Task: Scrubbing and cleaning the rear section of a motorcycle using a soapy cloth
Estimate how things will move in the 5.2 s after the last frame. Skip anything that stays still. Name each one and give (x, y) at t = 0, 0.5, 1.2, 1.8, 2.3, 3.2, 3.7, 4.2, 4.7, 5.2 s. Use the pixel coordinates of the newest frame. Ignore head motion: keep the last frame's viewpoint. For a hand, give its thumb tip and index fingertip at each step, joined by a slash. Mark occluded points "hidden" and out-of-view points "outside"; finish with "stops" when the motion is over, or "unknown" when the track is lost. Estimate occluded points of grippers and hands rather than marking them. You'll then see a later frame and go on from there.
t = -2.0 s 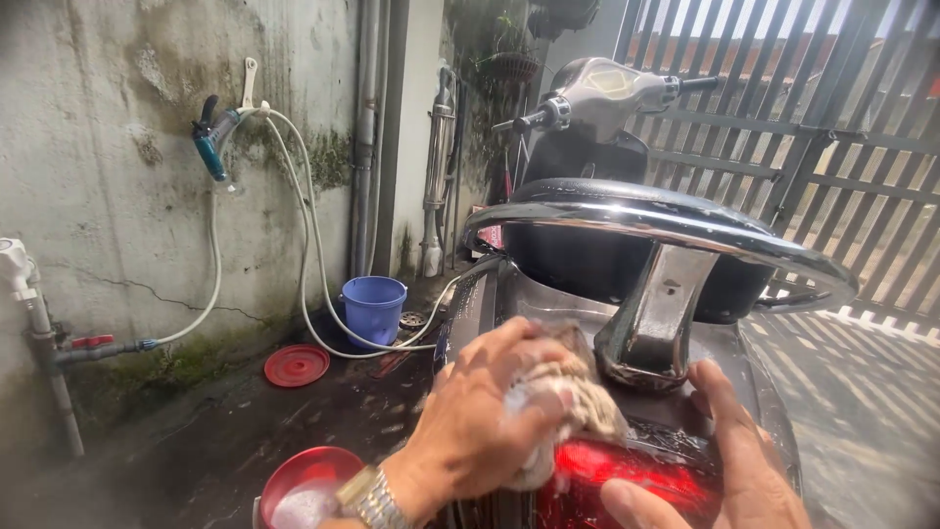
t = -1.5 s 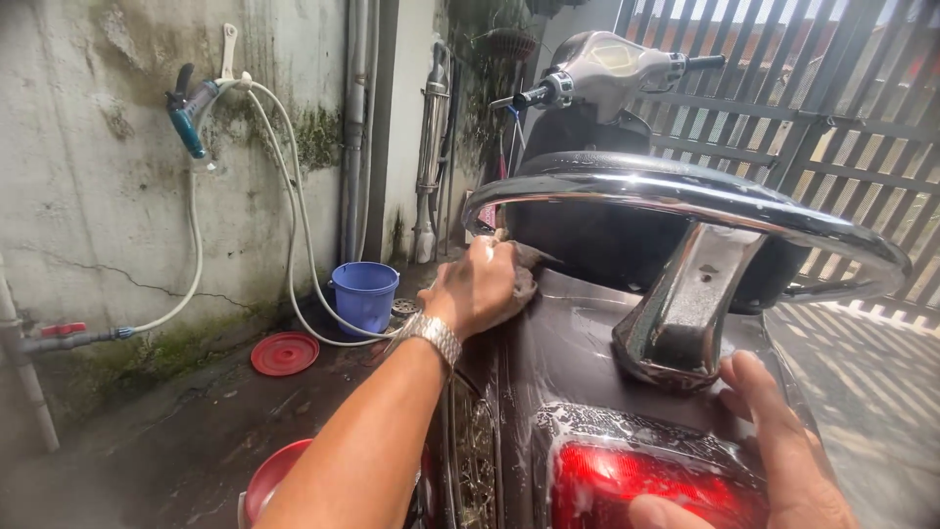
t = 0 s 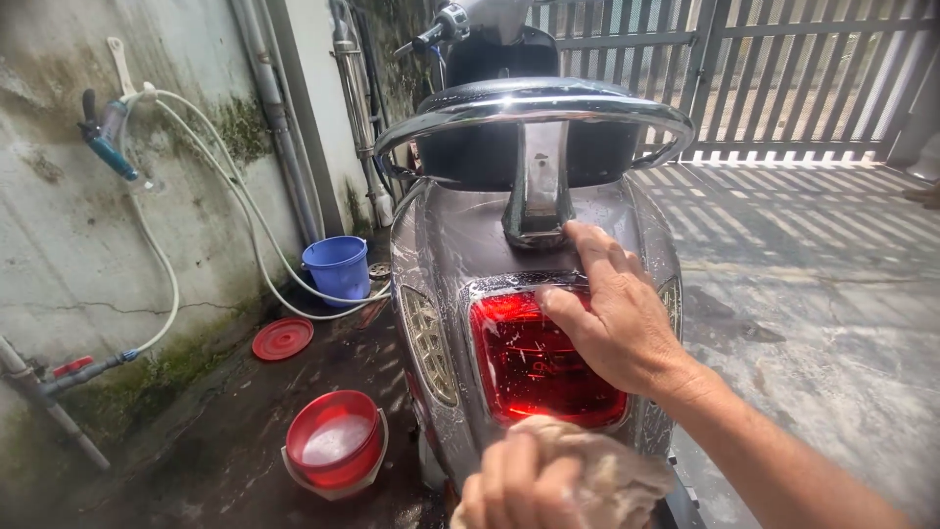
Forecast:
beige soapy cloth: (587, 470) (492, 443) (560, 309) (592, 338) (500, 309) (448, 374) (563, 320) (586, 305) (596, 277) (648, 216)
left hand: (599, 442)/(575, 444) (490, 434)/(489, 422) (640, 310)/(584, 289) (697, 368)/(681, 331) (506, 290)/(481, 262) (468, 361)/(434, 348) (604, 274)/(560, 284) (553, 262)/(526, 220) (576, 313)/(523, 257) (569, 314)/(543, 276)
right hand: (547, 292)/(567, 226) (555, 288)/(567, 226) (626, 211)/(581, 219) (705, 248)/(664, 213) (567, 361)/(584, 275) (548, 343)/(563, 284) (618, 298)/(613, 257) (522, 388)/(548, 285) (580, 274)/(581, 226) (653, 186)/(664, 224)

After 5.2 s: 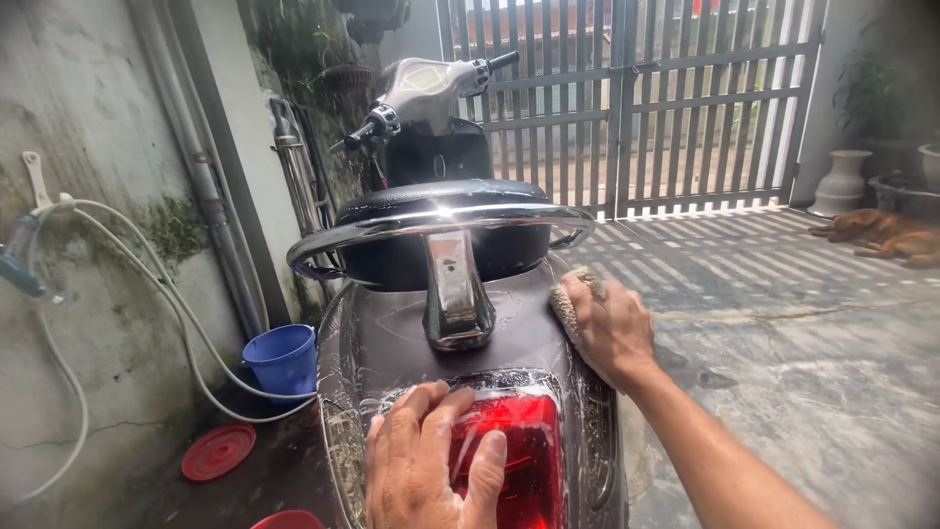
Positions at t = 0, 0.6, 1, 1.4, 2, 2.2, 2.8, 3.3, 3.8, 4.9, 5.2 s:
beige soapy cloth: (576, 306) (614, 488) (609, 415) (449, 462) (415, 509) (490, 438) (514, 300) (505, 510) (450, 426) (376, 329) (316, 385)
left hand: (496, 439)/(467, 394) (503, 442)/(475, 396) (479, 442)/(470, 401) (357, 442)/(385, 391) (316, 479)/(352, 413) (370, 488)/(391, 406) (445, 450)/(423, 395) (405, 464)/(420, 393) (391, 490)/(338, 403) (357, 293)/(356, 342) (306, 369)/(302, 351)
right hand: (573, 278)/(592, 310) (615, 472)/(624, 433) (601, 391)/(599, 383) (417, 480)/(437, 418) outside (468, 467)/(467, 401) (493, 275)/(531, 298) outside/(485, 445) (405, 444)/(444, 403) (466, 374)/(491, 296) (462, 378)/(487, 301)

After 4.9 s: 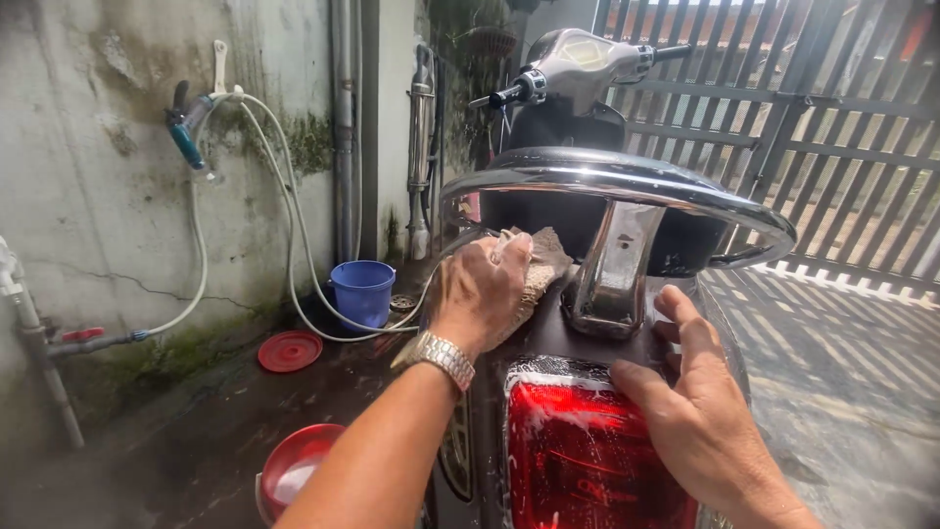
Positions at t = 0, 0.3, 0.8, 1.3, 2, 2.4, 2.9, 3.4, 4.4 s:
beige soapy cloth: (526, 282) (452, 317) (454, 278) (456, 479) (672, 485) outside outside (759, 475) outside
left hand: (517, 239)/(503, 288) (457, 297)/(440, 280) (450, 243)/(462, 274) (453, 451)/(424, 401) outside/(695, 428) outside/(726, 525) outside/(605, 482) outside/(617, 410) outside/(622, 425)
right hand: (625, 361)/(665, 288) (622, 363)/(661, 291) (618, 364)/(655, 286) (617, 369)/(657, 288) (748, 352)/(675, 317) outside/(808, 403) outside (805, 431)/(780, 397) outside

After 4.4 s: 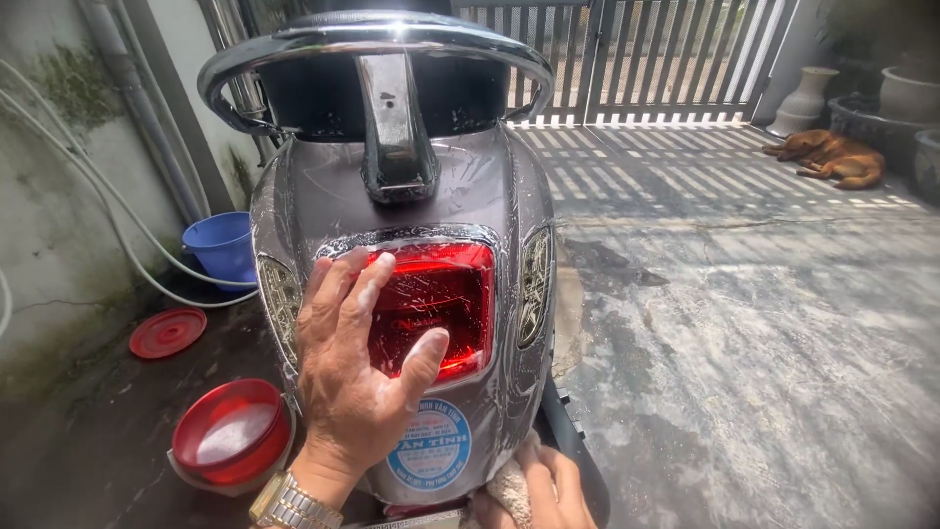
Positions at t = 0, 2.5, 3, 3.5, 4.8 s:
beige soapy cloth: (511, 485) (498, 498) (581, 369) (370, 334) (385, 292)
right hand: (480, 504)/(517, 437) (519, 474)/(515, 493) (593, 327)/(647, 297) (338, 352)/(371, 263) (413, 289)/(423, 245)

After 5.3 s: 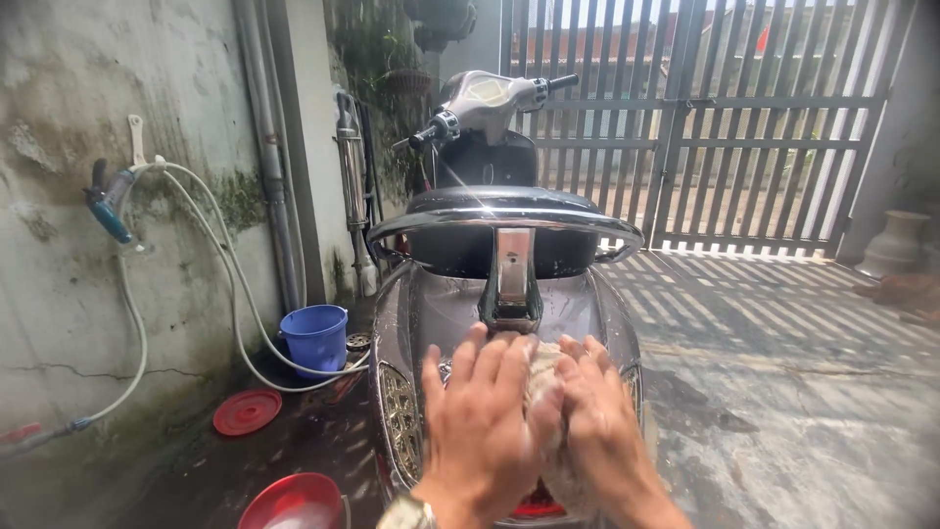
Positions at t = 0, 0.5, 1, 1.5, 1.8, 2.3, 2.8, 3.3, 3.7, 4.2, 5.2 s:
beige soapy cloth: (546, 404) (499, 401) (421, 421) (415, 319) (382, 361) (397, 507) (376, 460) (416, 406) (443, 344) (396, 343) (556, 381)
left hand: (550, 386)/(532, 343) (529, 401)/(524, 372) (435, 415)/(409, 379) (435, 301)/(431, 282) (381, 332)/(392, 342) (427, 507)/(394, 471) (359, 421)/(358, 410) (428, 418)/(411, 374) (450, 333)/(459, 317) (396, 317)/(379, 309) (603, 413)/(593, 354)
right hand: (568, 366)/(562, 342) (571, 436)/(552, 384) (526, 392)/(530, 352) (530, 398)/(531, 359) (526, 394)/(529, 360) (523, 395)/(523, 365) (526, 396)/(526, 366) (532, 393)/(529, 362) (532, 393)/(530, 361) (531, 392)/(530, 361) (617, 393)/(621, 327)

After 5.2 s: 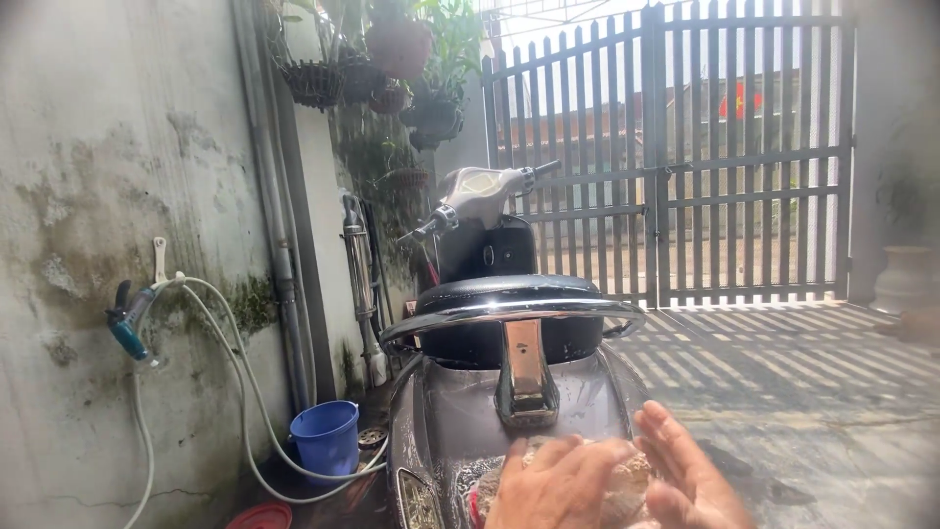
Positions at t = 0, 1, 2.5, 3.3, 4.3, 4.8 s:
beige soapy cloth: (595, 482) (613, 429) (553, 519) outside (625, 442) (667, 473)
left hand: (651, 517)/(629, 447) (560, 474)/(544, 440) (490, 467)/(512, 444) (465, 527)/(474, 494) outside/(535, 484) outside/(534, 483)
right hand: (661, 488)/(650, 409) (609, 433)/(619, 424) outside/(538, 486) outside (609, 410)/(615, 377) (654, 420)/(676, 419)

